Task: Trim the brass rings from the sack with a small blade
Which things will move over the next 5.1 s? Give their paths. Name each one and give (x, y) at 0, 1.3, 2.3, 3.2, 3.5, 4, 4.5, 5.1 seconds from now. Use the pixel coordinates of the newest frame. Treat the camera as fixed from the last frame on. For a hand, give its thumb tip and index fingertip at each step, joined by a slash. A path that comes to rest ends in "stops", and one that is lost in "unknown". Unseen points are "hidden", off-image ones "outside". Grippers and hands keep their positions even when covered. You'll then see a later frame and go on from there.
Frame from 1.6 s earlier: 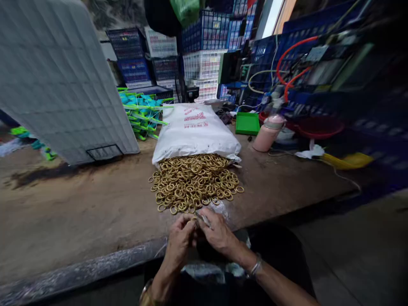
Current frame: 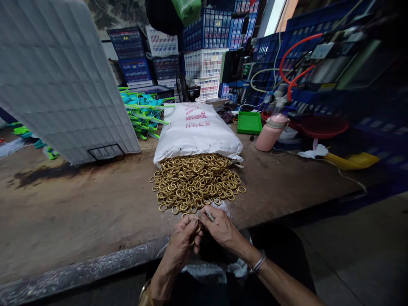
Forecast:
small blade with white handle: (208, 216) (204, 221) (212, 214) (210, 215) (206, 226) (206, 215) (198, 220) (208, 214)
handful of brass rings: (196, 229) (195, 223) (197, 223) (197, 224) (195, 225) (193, 229) (158, 244) (180, 247)
left hand: (197, 219)/(199, 224) (199, 223)/(198, 231) (199, 229)/(199, 239) (199, 228)/(199, 236) (197, 229)/(196, 236) (194, 232)/(195, 237) (162, 222)/(163, 225) (186, 223)/(187, 226)
right hand: (200, 213)/(202, 221) (210, 229)/(201, 227) (205, 213)/(206, 220) (202, 213)/(208, 225) (210, 232)/(207, 234) (212, 221)/(206, 220) (200, 224)/(199, 218) (201, 215)/(205, 220)

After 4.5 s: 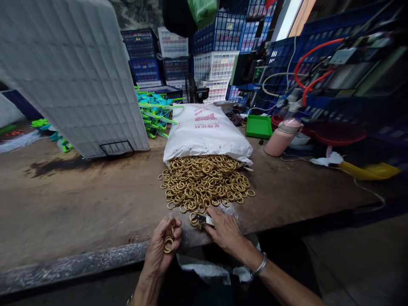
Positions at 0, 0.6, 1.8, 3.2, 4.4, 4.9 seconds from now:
small blade with white handle: (206, 219) (216, 214) hidden (211, 219) (207, 220) (192, 235)
handful of brass rings: (168, 240) (190, 245) (197, 226) (198, 230) (213, 269) hidden
left hand: (172, 218)/(173, 222) (196, 221)/(196, 225) (202, 225)/(200, 237) (197, 225)/(196, 236) (215, 262)/(211, 272) (212, 251)/(217, 251)
right hand: (208, 224)/(207, 217) (210, 215)/(214, 220) unknown

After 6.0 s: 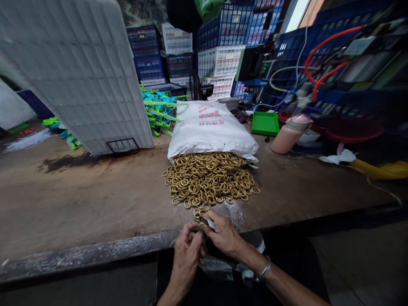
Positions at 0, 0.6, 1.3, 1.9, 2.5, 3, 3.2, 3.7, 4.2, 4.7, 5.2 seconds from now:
small blade with white handle: (209, 223) (210, 219) (211, 214) (207, 224) (205, 226) (203, 220) (211, 212) (214, 214) (209, 216) (209, 209) (198, 214)
handful of brass rings: (201, 229) (200, 224) (201, 225) (199, 224) (196, 227) (196, 226) (199, 225) (199, 226) (201, 229) (190, 232) hidden
left hand: (202, 229)/(201, 226) (203, 225)/(206, 233) (201, 223)/(204, 233) (198, 222)/(200, 231) (200, 223)/(199, 229) (197, 225)/(198, 233) (199, 227)/(199, 235) (197, 226)/(198, 233) (201, 229)/(203, 239) (189, 231)/(190, 235) (185, 227)/(188, 232)
right hand: (205, 226)/(207, 227) (200, 219)/(205, 228) (202, 216)/(204, 225) (205, 229)/(202, 231) (214, 232)/(202, 224) (216, 225)/(207, 219) (218, 221)/(209, 215) (205, 212)/(207, 222) (199, 217)/(204, 231) (207, 211)/(207, 213) (203, 218)/(200, 213)

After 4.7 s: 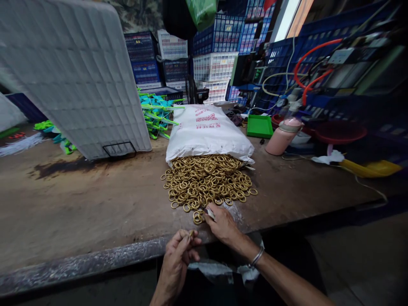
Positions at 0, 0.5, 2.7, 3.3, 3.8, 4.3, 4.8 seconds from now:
small blade with white handle: (208, 212) (198, 217) (219, 218) (220, 208) (223, 204) (227, 203) (224, 212)
handful of brass rings: (191, 235) hidden hidden (205, 211) (212, 211) (219, 210) (218, 211)
right hand: (206, 214)/(207, 216) (203, 221)/(200, 216) (210, 216)/(211, 223) (209, 209)/(211, 213) (214, 204)/(217, 212) (220, 204)/(224, 214) (226, 215)/(221, 217)

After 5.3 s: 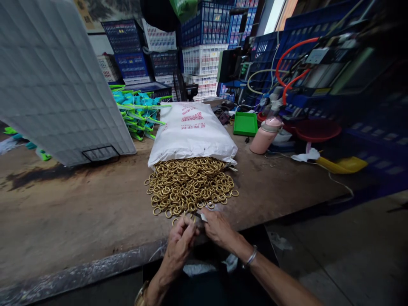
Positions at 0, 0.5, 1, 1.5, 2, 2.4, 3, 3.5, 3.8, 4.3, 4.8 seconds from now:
small blade with white handle: (201, 217) (192, 213) (197, 210) (195, 225) (201, 218) (201, 214) (199, 217) (195, 223) (203, 214) (194, 215) (201, 211)
handful of brass rings: (193, 221) (174, 254) (173, 241) (179, 234) (184, 227) (188, 223) (188, 221) (186, 224) (186, 229) (167, 241) (187, 224)
left hand: (196, 224)/(195, 233) (180, 233)/(182, 233) (177, 223)/(179, 227) (186, 213)/(186, 221) (186, 216)/(185, 223) (190, 222)/(190, 227) (191, 222)/(191, 234) (190, 222)/(189, 231) (185, 226)/(185, 235) (171, 222)/(174, 223) (188, 225)/(189, 221)
right hand: (210, 223)/(202, 220) (198, 217)/(192, 211) (202, 214)/(196, 212) (198, 227)/(189, 228) (194, 218)/(191, 216) (192, 212)/(197, 223) (189, 216)/(193, 224) (200, 228)/(195, 228) (209, 222)/(202, 218) (198, 219)/(197, 214) (193, 217)/(195, 219)

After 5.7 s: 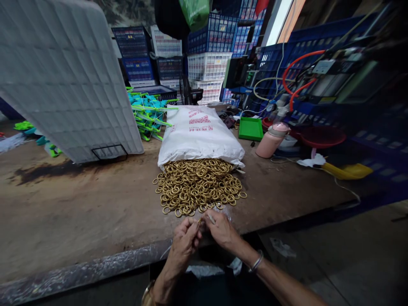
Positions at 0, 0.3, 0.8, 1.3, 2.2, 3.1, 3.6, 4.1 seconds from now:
small blade with white handle: (210, 218) (204, 220) (199, 225) (198, 224) (200, 218) (202, 214) (195, 221) (195, 220)
handful of brass rings: (200, 224) (199, 224) (192, 227) (166, 240) (179, 235) (192, 224) (187, 220) (187, 220)
left hand: (198, 221)/(198, 230) (199, 222)/(197, 231) (194, 223)/(191, 231) (169, 218)/(171, 224) (182, 222)/(182, 225) (193, 222)/(193, 230) (190, 216)/(189, 224) (189, 218)/(190, 225)
right hand: (205, 217)/(206, 225) (212, 227)/(204, 223) (208, 233)/(198, 228) (206, 227)/(200, 225) (194, 217)/(196, 221) (196, 213)/(197, 224) (202, 227)/(192, 222) (204, 225)/(195, 220)

